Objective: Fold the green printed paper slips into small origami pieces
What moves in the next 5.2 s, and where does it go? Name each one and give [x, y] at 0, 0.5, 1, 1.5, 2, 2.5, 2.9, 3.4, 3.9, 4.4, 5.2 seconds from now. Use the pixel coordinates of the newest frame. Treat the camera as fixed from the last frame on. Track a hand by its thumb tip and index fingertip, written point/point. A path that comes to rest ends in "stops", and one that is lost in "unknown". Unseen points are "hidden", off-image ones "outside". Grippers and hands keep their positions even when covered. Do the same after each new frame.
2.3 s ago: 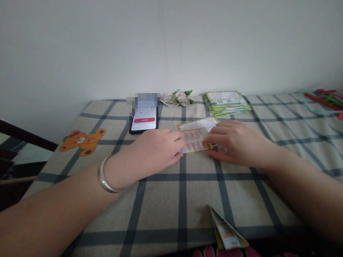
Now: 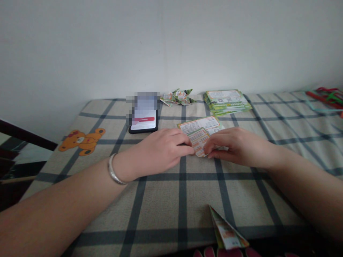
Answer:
printed paper slip with orange text and green back: [200, 141] [203, 146] [200, 147] [198, 146] [198, 145] [198, 147] [195, 146] [195, 143] [194, 144] [194, 143] [193, 140]
left hand: [182, 153]/[195, 153] [183, 153]/[194, 152] [180, 151]/[195, 151] [176, 146]/[192, 152] [180, 143]/[189, 138] [184, 146]/[189, 140] [186, 141]/[188, 140] [187, 140]/[188, 138] [186, 141]/[189, 137] [186, 140]/[189, 135] [186, 137]/[187, 140]
right hand: [209, 155]/[207, 155] [207, 150]/[208, 146] [207, 152]/[197, 146] [205, 149]/[194, 145] [205, 147]/[194, 143] [203, 150]/[192, 146] [200, 151]/[191, 142] [199, 145]/[191, 134] [199, 140]/[198, 137] [200, 138]/[201, 139] [199, 136]/[202, 134]

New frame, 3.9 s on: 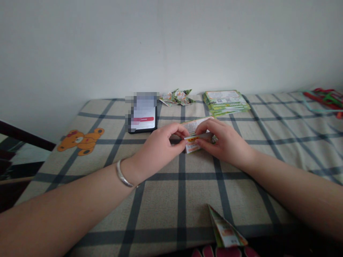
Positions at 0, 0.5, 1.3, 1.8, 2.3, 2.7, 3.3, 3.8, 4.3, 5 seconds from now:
printed paper slip with orange text and green back: [193, 144] [193, 144] [192, 141] [193, 140] [193, 136] [193, 136] [193, 136] [192, 137] [193, 143] [197, 136]
left hand: [186, 142]/[189, 138] [185, 140]/[188, 136] [186, 138]/[186, 141] [184, 137]/[183, 138] [182, 133]/[185, 127] [183, 132]/[185, 129] [183, 130]/[183, 129] [182, 130]/[181, 130] [182, 136]/[187, 135] [187, 135]/[186, 137]
right hand: [199, 140]/[198, 137] [199, 139]/[200, 140] [198, 137]/[201, 134] [198, 133]/[207, 131] [198, 131]/[205, 125] [198, 131]/[203, 126] [197, 132]/[201, 129] [197, 135]/[207, 131] [196, 138]/[198, 137] [205, 130]/[205, 133]

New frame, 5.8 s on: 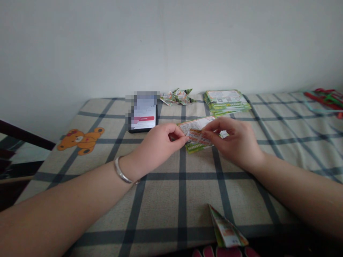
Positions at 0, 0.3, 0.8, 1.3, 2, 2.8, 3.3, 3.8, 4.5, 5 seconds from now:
printed paper slip with orange text and green back: [197, 137] [197, 137] [194, 142] [191, 137] [192, 140] [194, 141] [194, 140] [190, 141] stops
left hand: [188, 138]/[185, 142] [186, 140]/[182, 143] [187, 137]/[186, 140] [183, 133]/[180, 136] [181, 136]/[183, 136] [183, 141]/[184, 142] [176, 147]/[184, 149] [174, 153]/[181, 149] [170, 155]/[182, 154] [174, 156]/[178, 155]
right hand: [205, 131]/[205, 133] [204, 132]/[204, 134] [200, 137]/[200, 137] [199, 134]/[200, 132] [200, 134]/[199, 135] [199, 134]/[198, 136] [203, 129]/[200, 130] [194, 151]/[185, 149] [194, 154]/[185, 153] [193, 154]/[187, 153]

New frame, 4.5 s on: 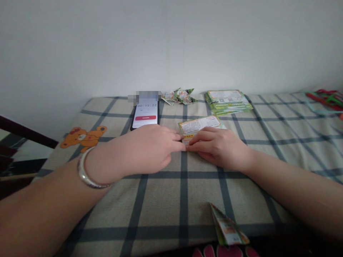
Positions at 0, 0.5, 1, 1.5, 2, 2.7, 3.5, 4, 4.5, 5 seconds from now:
left hand: [172, 152]/[183, 152] [175, 153]/[180, 153] [175, 153]/[178, 154] [173, 154]/[182, 154] [176, 153]/[183, 154] [181, 149]/[187, 149] [186, 147]/[194, 130] [185, 139]/[195, 124] [183, 132]/[187, 132] [182, 131]/[189, 126]
right hand: [195, 151]/[186, 150] [194, 152]/[188, 150] [197, 151]/[190, 150] [207, 150]/[198, 150] [214, 148]/[203, 150] [211, 146]/[210, 146] [203, 145]/[200, 130] [207, 136]/[205, 132] [203, 138]/[205, 130] [201, 138]/[206, 131]

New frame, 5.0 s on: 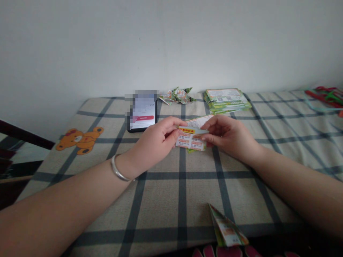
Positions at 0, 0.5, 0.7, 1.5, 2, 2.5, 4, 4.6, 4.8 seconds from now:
left hand: [180, 132]/[187, 127] [183, 133]/[190, 132] [187, 137]/[194, 136] [185, 141]/[186, 138] [179, 137]/[185, 135] [181, 140]/[185, 135] [186, 152]/[191, 153] [187, 154]/[196, 152] [186, 154]/[195, 151]
right hand: [199, 140]/[205, 132] [205, 132]/[207, 131] [207, 130]/[206, 130] [207, 139]/[204, 140] [209, 142]/[198, 147] [202, 153]/[194, 152] [198, 137]/[198, 140] [198, 138]/[197, 136] [199, 142]/[198, 140]

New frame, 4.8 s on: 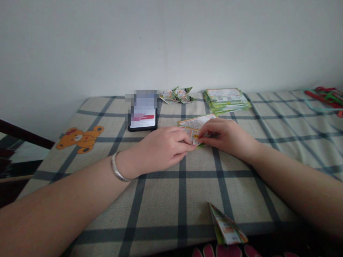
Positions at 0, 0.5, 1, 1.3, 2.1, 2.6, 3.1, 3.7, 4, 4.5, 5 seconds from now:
right hand: [200, 140]/[199, 139] [202, 139]/[198, 138] [202, 139]/[198, 139] [202, 139]/[198, 139] [201, 146]/[197, 147] [201, 148]/[197, 149] [203, 145]/[198, 145] [209, 139]/[207, 140] [211, 137]/[210, 139] [213, 134]/[215, 139] [212, 132]/[211, 133]

